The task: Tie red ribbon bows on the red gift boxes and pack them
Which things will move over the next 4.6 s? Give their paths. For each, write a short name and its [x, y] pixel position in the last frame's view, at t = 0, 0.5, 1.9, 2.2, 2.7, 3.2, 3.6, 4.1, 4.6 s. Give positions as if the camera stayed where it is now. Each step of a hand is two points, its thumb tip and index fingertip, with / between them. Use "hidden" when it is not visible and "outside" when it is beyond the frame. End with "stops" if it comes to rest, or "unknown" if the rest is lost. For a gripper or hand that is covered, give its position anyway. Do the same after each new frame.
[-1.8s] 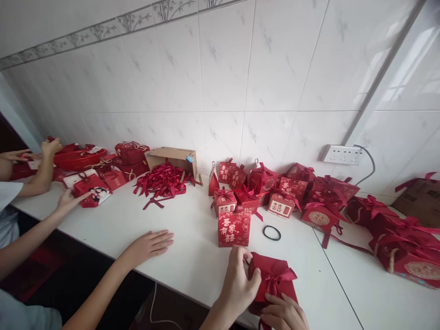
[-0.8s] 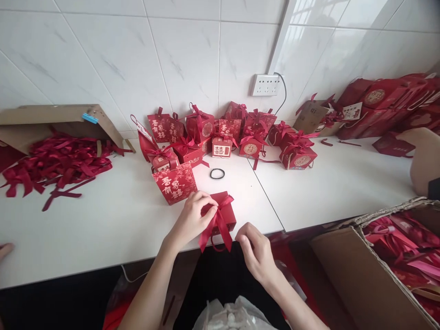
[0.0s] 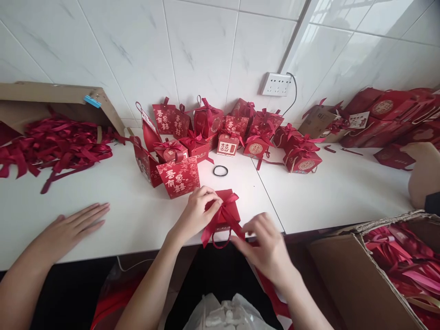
plain red gift box with ribbon bow: [223, 212] [222, 209] [222, 208] [232, 205] [267, 214] [361, 228] [353, 245] outside outside
left hand: [219, 201]/[222, 205] [220, 203]/[221, 202] [210, 199]/[207, 204] [242, 224]/[241, 232] [235, 192]/[231, 203] [272, 227]/[275, 219] [267, 221]/[268, 215] stops
right hand: [233, 234]/[240, 235] [209, 249]/[210, 242] [226, 229]/[237, 184] [231, 229]/[259, 191] [262, 238]/[309, 204] [411, 241]/[337, 215] [334, 263]/[385, 248] outside outside

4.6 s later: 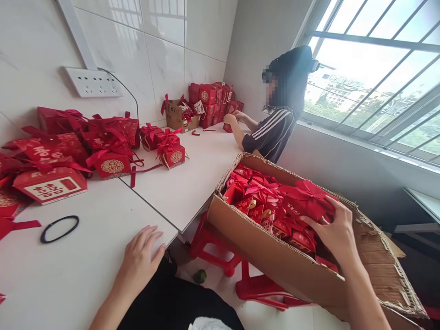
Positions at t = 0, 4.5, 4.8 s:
left hand: [162, 244]/[162, 235] outside outside
right hand: [302, 213]/[322, 196] outside outside

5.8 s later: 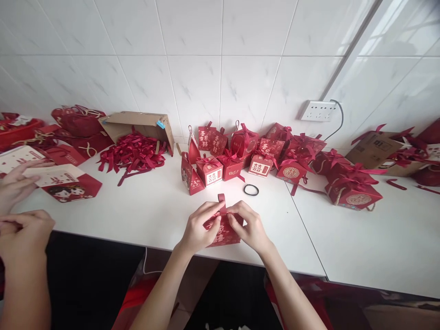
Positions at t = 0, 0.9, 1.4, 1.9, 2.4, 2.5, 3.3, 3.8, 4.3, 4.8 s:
red floral wedge-shaped gift box with ribbon loop: [224, 228] [223, 228] [222, 228] [222, 228] [220, 229] [220, 229] [221, 229] [220, 229] [234, 223] [263, 234]
left hand: [218, 215]/[228, 203] [218, 215]/[227, 202] [218, 215]/[228, 201] [219, 214]/[228, 201] [220, 214]/[218, 195] [220, 215]/[216, 199] [221, 214]/[219, 213] [220, 214]/[217, 213] [222, 236]/[210, 207] [247, 246]/[236, 209]
right hand: [230, 215]/[223, 214] [230, 215]/[224, 214] [230, 215]/[225, 214] [230, 216]/[225, 212] [230, 215]/[225, 217] [228, 217]/[225, 217] [230, 214]/[225, 217] [230, 214]/[227, 218] [255, 213]/[252, 213] [280, 220]/[280, 217]

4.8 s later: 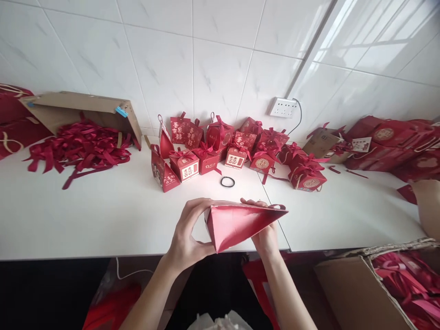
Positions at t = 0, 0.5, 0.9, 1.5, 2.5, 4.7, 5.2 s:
red floral wedge-shaped gift box with ribbon loop: [239, 224] [234, 214] [237, 208] [236, 205] [270, 217] outside hidden
left hand: [225, 238]/[213, 203] [239, 237]/[220, 193] [208, 193]/[216, 195] [210, 196]/[214, 194] [239, 215]/[240, 191] [386, 313]/[403, 312] outside/[412, 321]
right hand: [254, 209]/[254, 206] [251, 210]/[247, 209] [275, 200]/[270, 199] [267, 201]/[260, 200] [306, 227]/[304, 223] unknown

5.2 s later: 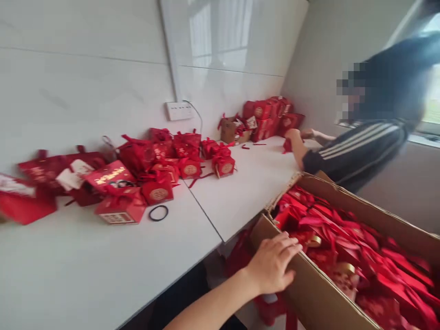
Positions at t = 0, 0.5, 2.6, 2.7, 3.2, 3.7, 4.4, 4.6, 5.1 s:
small red gift box with white label and cord handle: [121, 207] [140, 209] [131, 277] [127, 279] [122, 284] [136, 276] [140, 284] [144, 282] [147, 279]
left hand: [295, 273]/[300, 248] [114, 231]/[108, 225] unknown

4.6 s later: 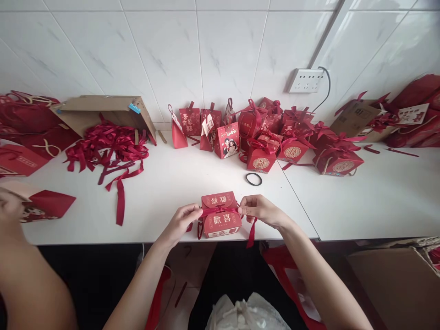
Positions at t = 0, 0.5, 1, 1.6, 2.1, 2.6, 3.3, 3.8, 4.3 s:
small red gift box with white label and cord handle: [221, 215] [221, 215] [228, 217] [228, 217] [228, 217] [228, 217] [231, 219] stops
left hand: [203, 209]/[191, 220] [201, 211]/[190, 221] [211, 206]/[206, 217] [212, 211]/[217, 209] [210, 203]/[216, 208] [215, 210]/[215, 215] [229, 195]/[229, 200] stops
right hand: [236, 211]/[242, 213] [238, 211]/[245, 215] [225, 203]/[221, 208] [229, 205]/[230, 201] [228, 205]/[227, 201] [228, 204]/[225, 201] [228, 202]/[229, 205] stops

